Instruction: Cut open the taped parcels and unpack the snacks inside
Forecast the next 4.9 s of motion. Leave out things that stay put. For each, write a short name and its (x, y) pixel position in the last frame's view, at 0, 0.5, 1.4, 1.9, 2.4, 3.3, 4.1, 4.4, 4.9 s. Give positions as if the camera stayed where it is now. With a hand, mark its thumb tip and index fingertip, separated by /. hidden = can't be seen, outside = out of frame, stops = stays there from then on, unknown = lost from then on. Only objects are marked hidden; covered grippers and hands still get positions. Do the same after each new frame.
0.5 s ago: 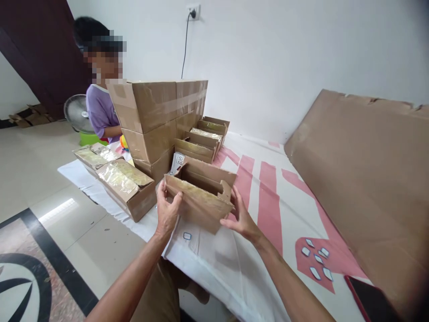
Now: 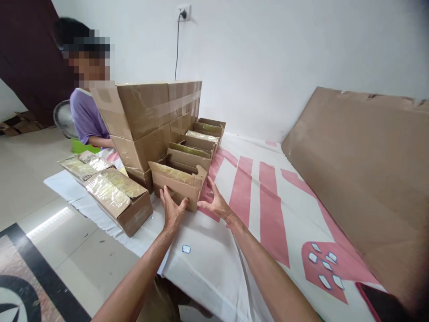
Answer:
open empty cardboard box: (179, 181) (179, 177) (194, 157) stops
small blue-edged label: (186, 249) (186, 249) (186, 249) (186, 249) (186, 249) (182, 246) (350, 291) hidden hidden
left hand: (185, 198)/(165, 185) (189, 196)/(169, 184) (201, 173)/(185, 163) (212, 202)/(208, 185) (111, 236)/(109, 222) (110, 261)/(115, 251) (159, 273)/(158, 262) (169, 280)/(168, 270) (69, 216)/(61, 206)
right hand: (198, 202)/(206, 176) (214, 208)/(211, 200) (216, 209)/(212, 204) (215, 205)/(212, 203) (114, 217)/(128, 180) (187, 249)/(184, 252) (338, 284)/(324, 280) (316, 283)/(309, 287) (248, 256)/(245, 232)

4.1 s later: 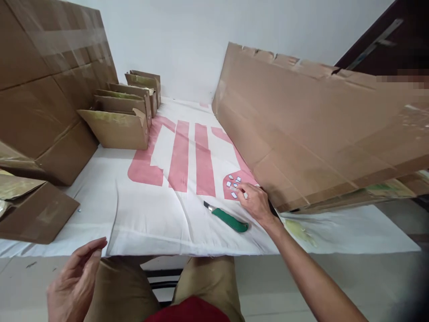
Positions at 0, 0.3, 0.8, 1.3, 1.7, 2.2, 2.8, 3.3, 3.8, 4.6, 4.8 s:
parcel with yellowish tape: (32, 207) (32, 207) (32, 207) outside (79, 204) (170, 211) (172, 209) (172, 210) (167, 213) stops
green utility knife: (227, 217) (227, 217) (227, 217) (227, 217) (227, 217) (227, 217) (230, 201) (158, 195) (140, 199) (140, 203) (149, 202)
left hand: (100, 251)/(100, 243) (113, 250)/(114, 243) outside outside outside (117, 222)/(109, 205) (114, 204)/(119, 189) (115, 206)/(121, 191) (113, 206)/(111, 190) (116, 206)/(115, 190) (117, 206)/(120, 190)
right hand: (237, 190)/(231, 191) (230, 195)/(227, 199) (181, 198)/(176, 181) outside/(15, 171) (100, 220)/(79, 174) (209, 215)/(207, 191) (227, 196)/(223, 196) (158, 192)/(165, 198) (151, 196)/(155, 202) (162, 199)/(159, 206) (169, 197)/(167, 204)

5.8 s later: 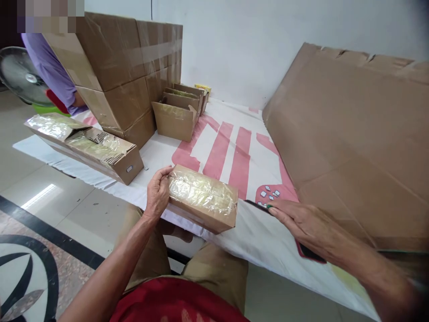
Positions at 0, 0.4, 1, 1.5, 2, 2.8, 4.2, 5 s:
parcel with yellowish tape: (202, 199) (201, 200) (205, 203) (207, 205) (207, 202) (213, 204) stops
green utility knife: (232, 206) (245, 215) (253, 224) stops
red and clear snack bag: hidden hidden (201, 197) (201, 197) (195, 191) (218, 186) (175, 109) (171, 119)
left hand: (166, 175)/(172, 171) (167, 192)/(161, 172) (157, 199)/(163, 198) (169, 205)/(176, 202) (170, 204)/(163, 180) (138, 162)/(192, 161) (164, 147)/(160, 140) unknown

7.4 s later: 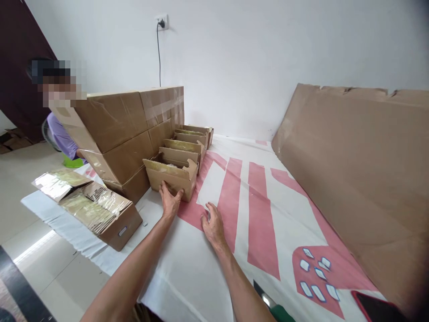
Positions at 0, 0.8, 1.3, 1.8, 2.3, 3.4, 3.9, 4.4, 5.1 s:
parcel with yellowish tape: (172, 175) (177, 163) stops
taped parcel with torn corrugated flaps: (102, 213) (102, 213) (102, 213) (91, 238) (124, 275) hidden hidden (146, 257) (207, 271)
small blue-edged label: (123, 231) (123, 231) (123, 231) (123, 231) (123, 231) (279, 304) (320, 282) hidden hidden
left hand: (182, 189)/(164, 179) (195, 197)/(185, 179) (101, 271)/(89, 250) (32, 276)/(1, 261) (63, 278)/(49, 263) unknown
right hand: (204, 215)/(203, 203) (203, 212)/(203, 204) (110, 230)/(127, 192) (106, 261)/(109, 216) (158, 227)/(152, 223) (279, 291)/(275, 289) (312, 280)/(304, 270) outside/(254, 274) outside/(261, 265)

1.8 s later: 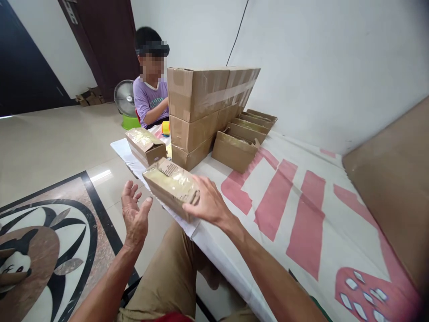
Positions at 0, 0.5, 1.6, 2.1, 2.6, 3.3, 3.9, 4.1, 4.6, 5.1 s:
green utility knife: (305, 293) (305, 293) (305, 293) (305, 293) (305, 293) (305, 293) outside (364, 314) (283, 246) (276, 243)
taped parcel with torn corrugated flaps: (172, 187) (188, 220) hidden hidden (203, 217) (261, 246) stops
small blue-edged label: (196, 188) (196, 188) (349, 299) (387, 311) hidden hidden hidden hidden hidden hidden
left hand: (148, 195)/(131, 180) (160, 205)/(147, 192) unknown
right hand: (186, 206)/(188, 176) (218, 198)/(212, 193) (334, 291)/(326, 288) (363, 304)/(354, 292) (291, 302)/(309, 268) (295, 302)/(322, 264) outside (365, 319)/(343, 298) (288, 251)/(288, 253) (282, 252)/(285, 256)

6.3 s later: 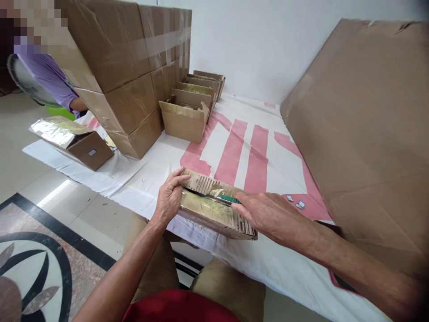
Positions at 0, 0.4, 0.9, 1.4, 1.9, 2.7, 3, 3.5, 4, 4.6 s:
green utility knife: (229, 199) (227, 207) (248, 210) (242, 210) (262, 228) (272, 246) (278, 256) stops
taped parcel with torn corrugated flaps: (216, 204) (213, 205) (217, 204) (216, 203) (216, 205) (214, 205) (209, 214) (215, 208) (210, 209) (216, 213)
pink and white snack pack: hidden hidden hidden hidden hidden hidden (209, 208) (209, 208) (203, 203) (200, 192)
left hand: (179, 187)/(189, 179) (177, 189)/(188, 179) (177, 191)/(188, 180) (176, 190)/(188, 181) (180, 197)/(185, 189) (176, 202)/(193, 198) (168, 229)/(182, 228) (186, 219)/(189, 219) (181, 221)/(186, 221) (188, 224)/(189, 218)
right hand: (231, 203)/(234, 205) (235, 210)/(239, 214) (255, 215)/(263, 222) (250, 216)/(254, 220) (270, 230)/(267, 227) (230, 224)/(236, 227) (233, 213)/(227, 201) (234, 175)/(232, 174) (215, 212)/(205, 197) (215, 200)/(210, 167)

